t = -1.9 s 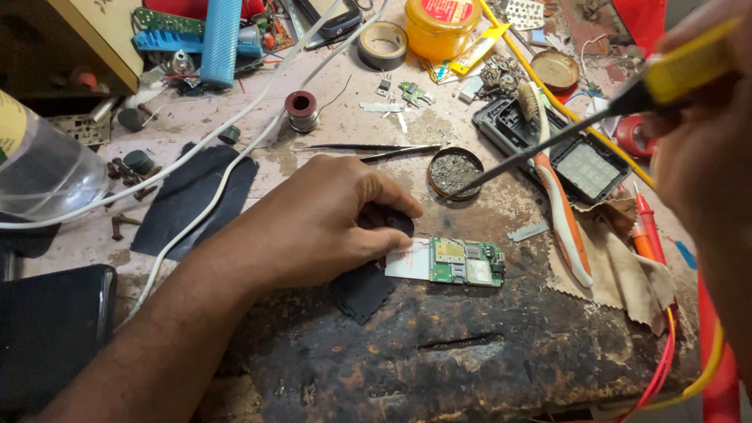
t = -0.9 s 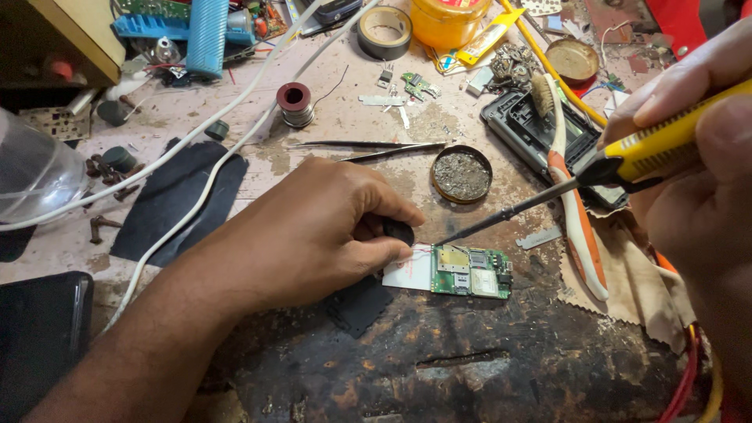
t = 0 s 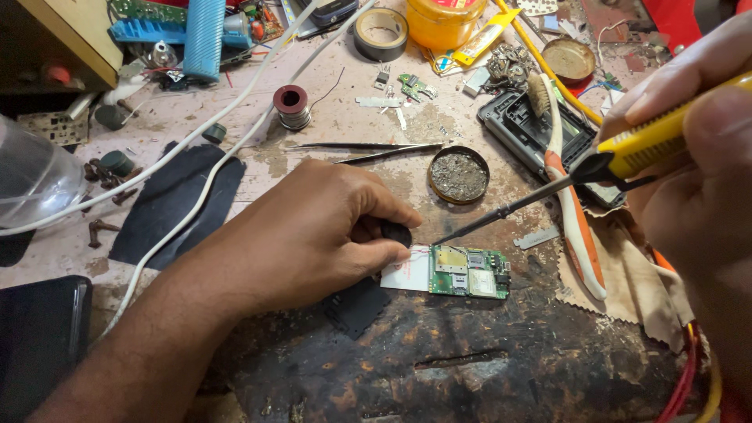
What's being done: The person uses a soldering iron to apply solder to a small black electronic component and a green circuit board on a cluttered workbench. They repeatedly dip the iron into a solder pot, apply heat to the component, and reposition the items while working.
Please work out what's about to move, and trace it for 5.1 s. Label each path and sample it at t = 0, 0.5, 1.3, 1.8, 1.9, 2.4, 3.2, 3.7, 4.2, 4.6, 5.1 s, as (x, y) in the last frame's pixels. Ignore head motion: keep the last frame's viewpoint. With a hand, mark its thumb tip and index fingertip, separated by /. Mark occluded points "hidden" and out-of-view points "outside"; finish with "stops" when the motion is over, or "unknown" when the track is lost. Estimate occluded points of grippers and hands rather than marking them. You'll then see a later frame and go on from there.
yellow soldering iron: (618, 156) (617, 154) (609, 141) (604, 143) (602, 140) (602, 136) (604, 137) (607, 138) (614, 138) (610, 142) (609, 144)
left hand: (400, 258)/(416, 222) (400, 258)/(417, 221) (398, 258)/(414, 223) (401, 260)/(418, 221) (398, 261)/(416, 222) (400, 260)/(418, 222) (399, 260)/(414, 220) (399, 261)/(416, 222) (399, 262)/(413, 226) (395, 269)/(409, 237) (402, 268)/(417, 232)
right hand: (728, 103)/(669, 123) (714, 95)/(663, 124) (700, 80)/(647, 115) (680, 86)/(644, 117) (679, 85)/(646, 115) (679, 75)/(637, 105) (678, 78)/(643, 109) (681, 85)/(643, 110) (692, 75)/(654, 110) (688, 72)/(645, 109) (691, 76)/(647, 119)

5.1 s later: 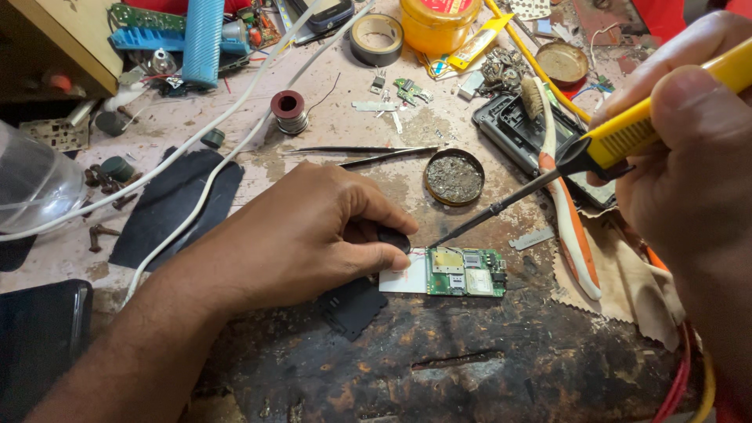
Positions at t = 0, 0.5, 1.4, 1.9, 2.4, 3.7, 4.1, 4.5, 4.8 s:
left hand: (400, 270)/(415, 234) (402, 270)/(417, 234) (404, 271)/(418, 231) (408, 247)/(410, 239) stops
right hand: (681, 78)/(640, 120) (681, 89)/(641, 121) (681, 89)/(642, 130) (685, 94)/(647, 128) (680, 96)/(644, 127) (684, 94)/(642, 131) (689, 92)/(646, 123) (700, 82)/(639, 119) (689, 90)/(641, 128)

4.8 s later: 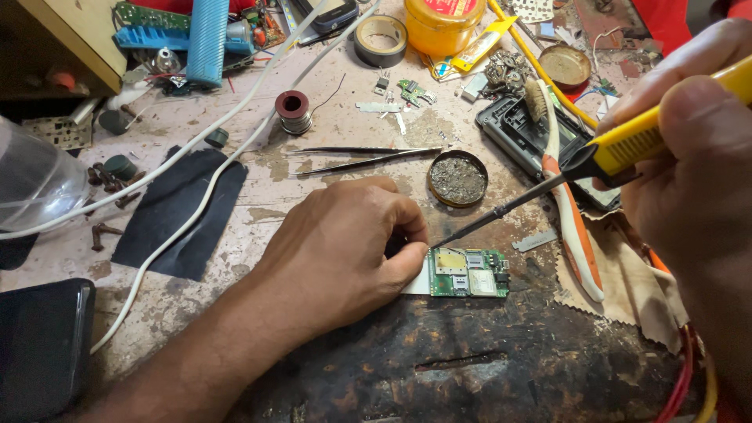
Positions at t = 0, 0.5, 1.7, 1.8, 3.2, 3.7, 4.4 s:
yellow soldering iron: (609, 153) (606, 152) (605, 154) (605, 154) outside outside outside
left hand: (413, 250)/(413, 247) (417, 250)/(410, 249) (416, 251)/(410, 249) (416, 251)/(409, 251) (406, 222)/(418, 185) (415, 243)/(424, 234) (408, 247)/(403, 240)
right hand: (692, 93)/(643, 132) (690, 96)/(646, 131) (686, 90)/(641, 131) (686, 95)/(636, 127) outside (475, 283)/(481, 224) (441, 296)/(446, 236)

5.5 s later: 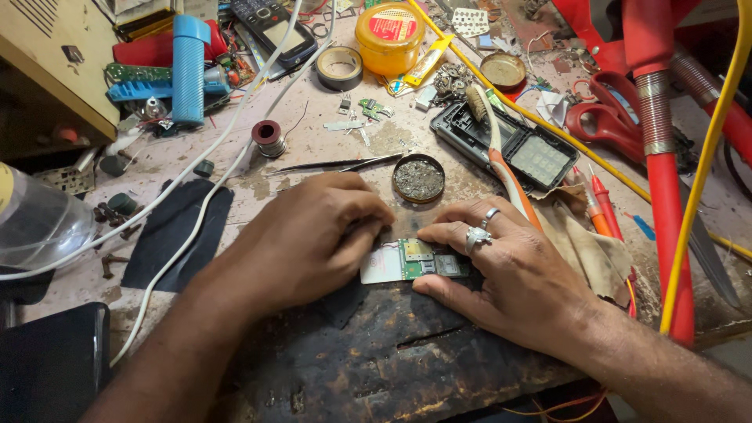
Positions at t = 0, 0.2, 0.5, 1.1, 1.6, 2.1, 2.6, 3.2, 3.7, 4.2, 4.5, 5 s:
yellow soldering iron: outside outside outside outside outside outside outside outside (566, 100) (564, 103) (557, 108) (495, 145)
green phone circuit board: (416, 260) (416, 260) (417, 259) (415, 260) (417, 257) (426, 247) stops
small oval phone speaker: hidden (362, 235) (363, 240) (367, 238) (370, 237) (384, 219) (392, 212) stops
black display module with orange ribbon: (338, 305) (338, 305) (338, 305) (338, 305) (338, 305) (334, 259) (333, 233) (335, 265) (333, 245) (324, 244) (321, 242) (316, 239)
left hand: (379, 233)/(389, 228) (376, 250)/(384, 237) (390, 248)/(385, 242) (384, 253)/(377, 246) (339, 242)/(306, 253) (353, 269)/(330, 251) (345, 242)/(360, 231) (365, 288)/(364, 233) (366, 278)/(370, 224) (355, 281)/(353, 229) (352, 276)/(355, 222) (361, 272)/(348, 215)
right hand: (420, 287)/(424, 235) (421, 288)/(427, 231) (423, 289)/(426, 232) (420, 290)/(425, 235) (426, 285)/(433, 226) (433, 272)/(449, 222) (488, 213)/(501, 161) outside (586, 72)/(587, 86) (583, 72)/(588, 95) (571, 72)/(583, 92) (520, 114)/(522, 123)

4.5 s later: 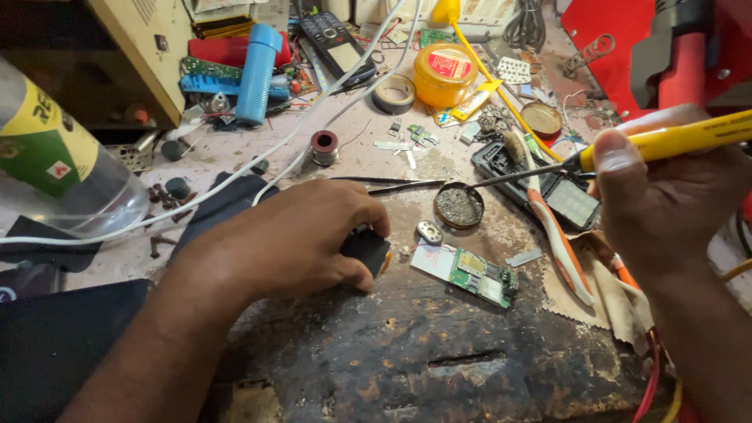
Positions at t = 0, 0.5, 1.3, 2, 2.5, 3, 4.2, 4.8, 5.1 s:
yellow soldering iron: (591, 159) (532, 184) (525, 205) (525, 205) (523, 204) (521, 205) (523, 208) (521, 213) (520, 215)
left hand: (372, 290)/(379, 238) (380, 287)/(372, 230) (373, 238)/(360, 241) (367, 239)/(362, 242) (374, 239)/(360, 243) (376, 240)/(360, 243) stops
right hand: (607, 129)/(613, 148) (558, 160)/(556, 168) (557, 187)/(548, 192) (554, 180)/(545, 195) (556, 185)/(547, 191) (553, 183)/(543, 193) (552, 185)/(541, 196) (551, 190)/(542, 199) (547, 192)/(539, 203)

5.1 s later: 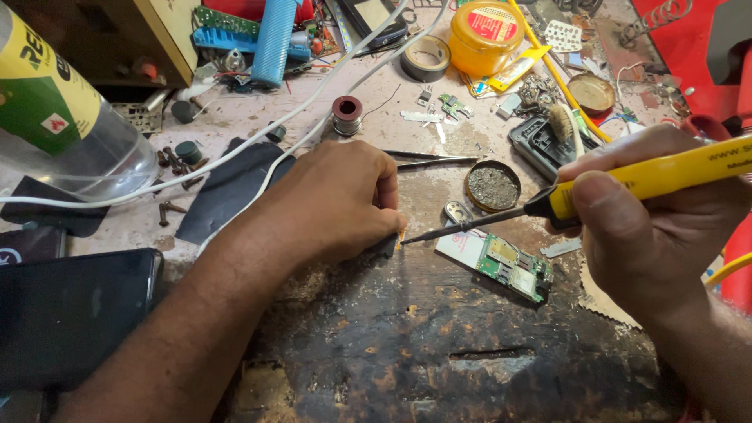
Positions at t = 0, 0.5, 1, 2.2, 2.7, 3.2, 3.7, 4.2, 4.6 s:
yellow soldering iron: (563, 201) (565, 204) (571, 202) (569, 201) (561, 200) (561, 200) (565, 199) (558, 201) (580, 190)
right hand: (593, 176)/(580, 189) (598, 180)/(587, 192) (607, 187)/(599, 189) (598, 177)/(592, 184) (594, 177)/(584, 179) (591, 175)/(582, 183) (594, 175)/(585, 180) (584, 174)/(579, 181) (618, 160)/(609, 171)

